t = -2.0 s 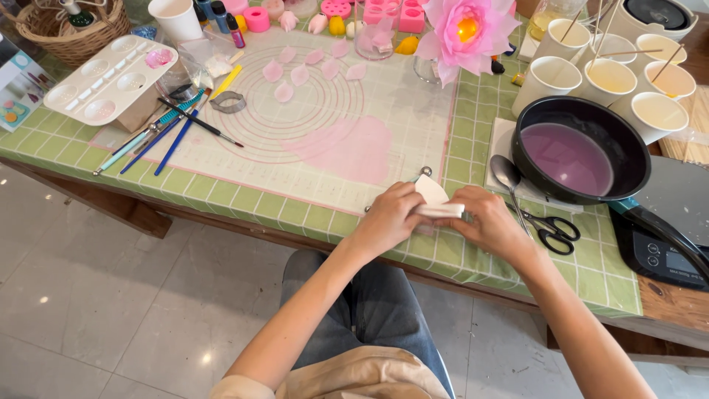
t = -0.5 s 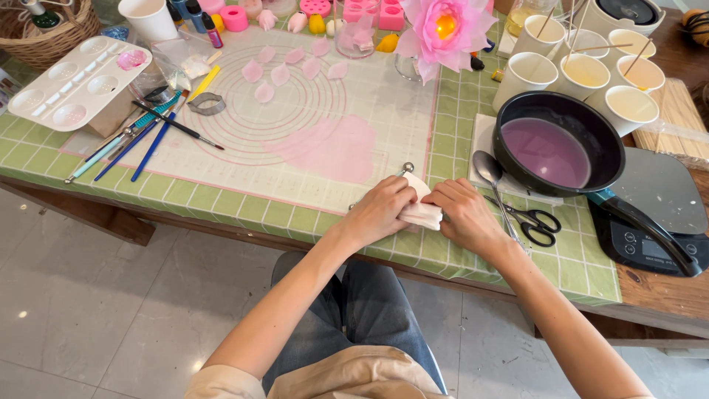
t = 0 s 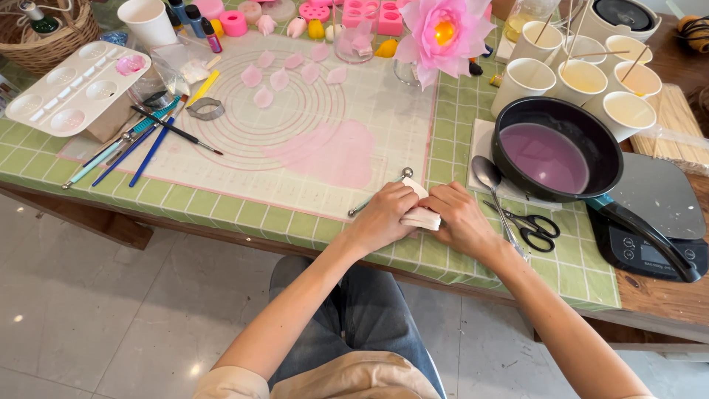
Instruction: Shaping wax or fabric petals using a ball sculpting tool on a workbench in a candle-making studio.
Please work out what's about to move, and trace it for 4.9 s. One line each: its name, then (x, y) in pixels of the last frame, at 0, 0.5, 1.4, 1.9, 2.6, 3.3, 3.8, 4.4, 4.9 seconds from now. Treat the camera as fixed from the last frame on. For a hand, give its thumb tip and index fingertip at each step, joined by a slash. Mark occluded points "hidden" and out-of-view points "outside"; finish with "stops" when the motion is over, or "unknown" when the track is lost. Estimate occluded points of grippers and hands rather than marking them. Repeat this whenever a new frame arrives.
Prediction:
white leaf-shaped veiner mold, top half: (421, 209) (419, 210) (421, 208) (420, 203) (423, 201) (421, 198) (421, 197) (427, 201) (430, 197)
left hand: (418, 230)/(418, 208) (409, 228)/(412, 205) (414, 220)/(406, 211) (413, 230)/(407, 214) (431, 231)/(423, 207) (441, 229)/(427, 207) (439, 214)/(426, 209) (413, 224)/(414, 207) (408, 216)/(416, 200)
right hand: (430, 224)/(421, 206) (432, 222)/(421, 206) (431, 221)/(421, 204) (444, 222)/(433, 210) (443, 220)/(435, 206) (442, 222)/(437, 206) (436, 221)/(437, 210) (430, 214)/(436, 199) (432, 207)/(436, 193)

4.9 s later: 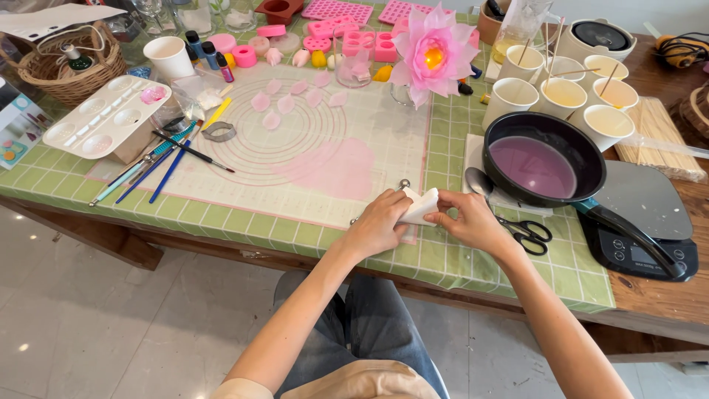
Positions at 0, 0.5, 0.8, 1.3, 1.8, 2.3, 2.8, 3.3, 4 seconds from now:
white leaf-shaped veiner mold, top half: (422, 207) (421, 206) (423, 213) (419, 223) (348, 180) (268, 211) (277, 214) stops
white leaf-shaped veiner mold, bottom half: hidden hidden hidden (427, 256) (414, 234) (412, 232) (420, 236) (435, 244) (435, 244)
teal ball sculpting tool: (399, 188) (399, 188) (399, 188) (399, 188) (399, 188) (399, 188) (399, 188) (399, 188) (395, 206)
pink wax petal: hidden hidden hidden hidden (418, 241) (418, 241) (418, 241) (438, 242) (448, 246)
left hand: (403, 227)/(410, 212) (404, 222)/(415, 202) (424, 219)/(418, 212) (419, 253)/(418, 240) (324, 179)/(326, 176) (326, 228)/(321, 220) (408, 228)/(409, 223) (428, 222)/(428, 222) (378, 214)/(372, 210)
right hand: (425, 217)/(428, 204) (426, 214)/(431, 205) (427, 228)/(432, 212) (445, 244)/(426, 255) (433, 262)/(423, 257) (429, 264)/(422, 260) (430, 265)/(422, 261) (511, 218)/(459, 212) (458, 226)/(433, 201)

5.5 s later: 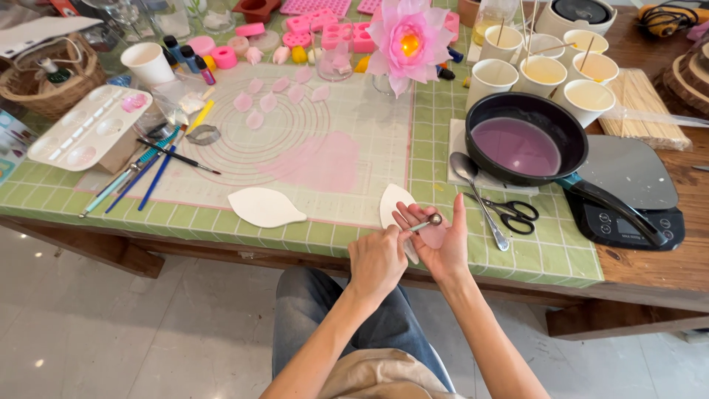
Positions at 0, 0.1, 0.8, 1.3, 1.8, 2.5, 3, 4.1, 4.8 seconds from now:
teal ball sculpting tool: (412, 228) (414, 229) (401, 229) (398, 232) (396, 231) (400, 233) (402, 239) (418, 245) (412, 243)
left hand: (407, 232)/(397, 242) (406, 235)/(397, 244) (398, 236)/(384, 240) (400, 238)/(385, 248) (394, 235)/(382, 240) (399, 239)/(381, 244) (405, 245)/(389, 240) (407, 261)/(411, 258) (406, 253)/(408, 258)
right hand: (465, 197)/(429, 216) (464, 195)/(429, 216) (459, 194)/(421, 209) (457, 194)/(417, 203) (454, 196)/(421, 207) (455, 195)/(415, 198) (457, 194)/(414, 195) (460, 192)/(414, 188) (463, 195)/(420, 189)

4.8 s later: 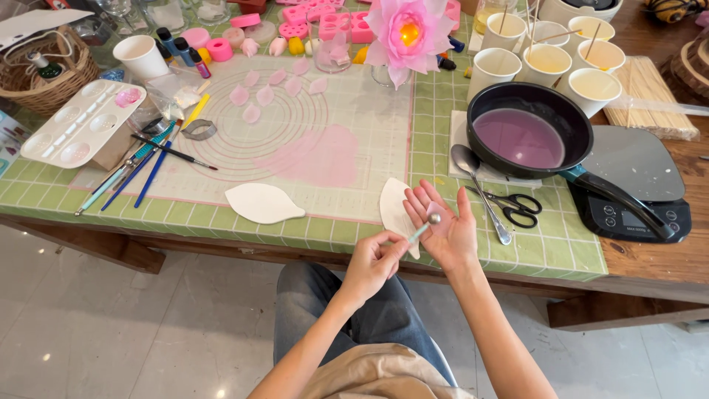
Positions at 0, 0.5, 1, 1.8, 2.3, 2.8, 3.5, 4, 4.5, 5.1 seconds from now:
teal ball sculpting tool: (413, 236) (421, 231) (405, 225) (401, 228) (379, 172) (366, 179) stops
pink wax petal: (441, 218) (436, 216) (436, 220) (437, 216) (437, 219) (425, 219) (415, 229) (414, 225) (410, 222) (406, 204)
left hand: (408, 247)/(410, 251) (412, 238)/(416, 232) (409, 228)/(400, 230) (399, 234)/(390, 238) (378, 177)/(371, 181) (422, 205)/(416, 203) (406, 219)/(413, 211) (406, 209)/(413, 203) (401, 208)/(407, 203) (405, 212)/(405, 203)
right hand: (465, 188)/(422, 182) (476, 186)/(417, 187) (468, 187)/(414, 186) (467, 188)/(423, 185) (444, 196)/(426, 177) (427, 231)/(412, 178) (424, 223)/(406, 236) (421, 220)/(408, 235) (418, 223)/(403, 220) (413, 212)/(402, 204)

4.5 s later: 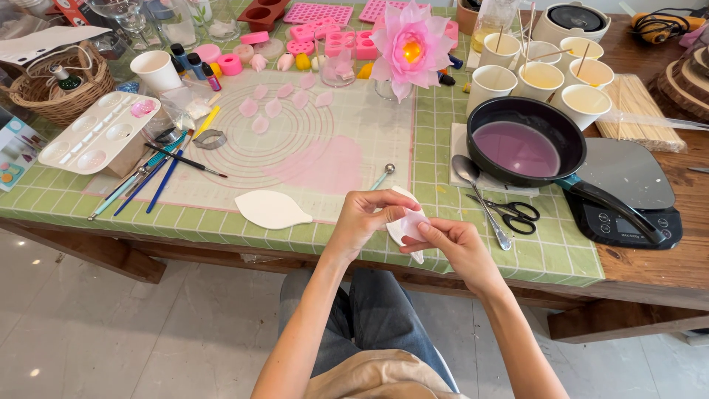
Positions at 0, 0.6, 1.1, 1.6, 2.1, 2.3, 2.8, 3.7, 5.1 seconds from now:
pink wax petal: (415, 225) (411, 208) (405, 209) (389, 197) (276, 116) (278, 112) stops
left hand: (406, 212)/(412, 208) (410, 216)/(409, 208) (406, 211)/(405, 209) (388, 200)/(385, 195) (276, 119)/(272, 119) (277, 115)/(271, 115) (273, 110)/(276, 105) (250, 167)/(258, 164) (277, 140)/(274, 136)
right hand: (422, 226)/(407, 225) (417, 216)/(406, 209) (420, 216)/(417, 210) (404, 204)/(404, 196) (413, 201)/(410, 196) (412, 206)/(408, 201) (414, 208)/(409, 204) (416, 205)/(409, 204) (343, 162)/(337, 143)

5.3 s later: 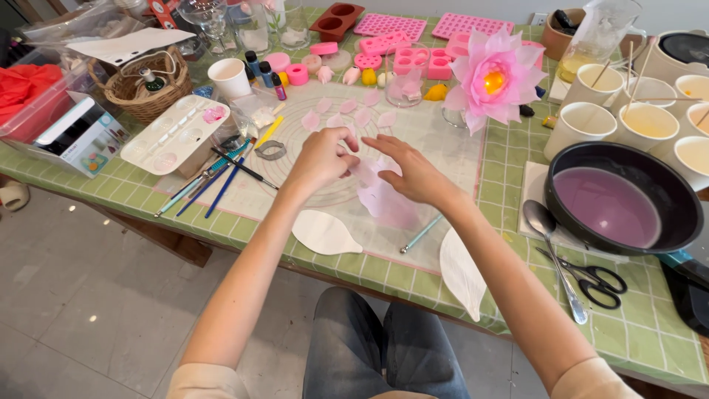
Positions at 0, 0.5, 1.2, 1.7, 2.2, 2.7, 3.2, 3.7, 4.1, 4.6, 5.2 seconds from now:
thin pink wax sheet: (388, 194) (382, 188) (387, 187) (397, 182) (401, 183) (416, 183) (420, 186) (419, 184) (410, 188) (405, 178) (402, 178)
pink wax petal: hidden hidden hidden (348, 179) (359, 194) hidden hidden hidden (347, 184) hidden hidden
left hand: (355, 161)/(352, 155) (367, 169)/(358, 149) (356, 167)/(351, 154) (344, 167)/(338, 161) (380, 197)/(372, 192) (369, 185)/(361, 171) (413, 162)/(409, 158) (404, 188)/(394, 152) (402, 165)/(397, 171) (388, 153)/(398, 153) (400, 161)/(391, 148)
right hand: (381, 178)/(364, 140) (371, 159)/(374, 156) (362, 151)/(356, 154) (388, 145)/(384, 147) (404, 136)/(395, 140) (450, 139)/(444, 141) (464, 137)/(456, 141) (445, 141)/(446, 129) (401, 157)/(401, 114) (418, 157)/(418, 155) (415, 162)/(409, 160)

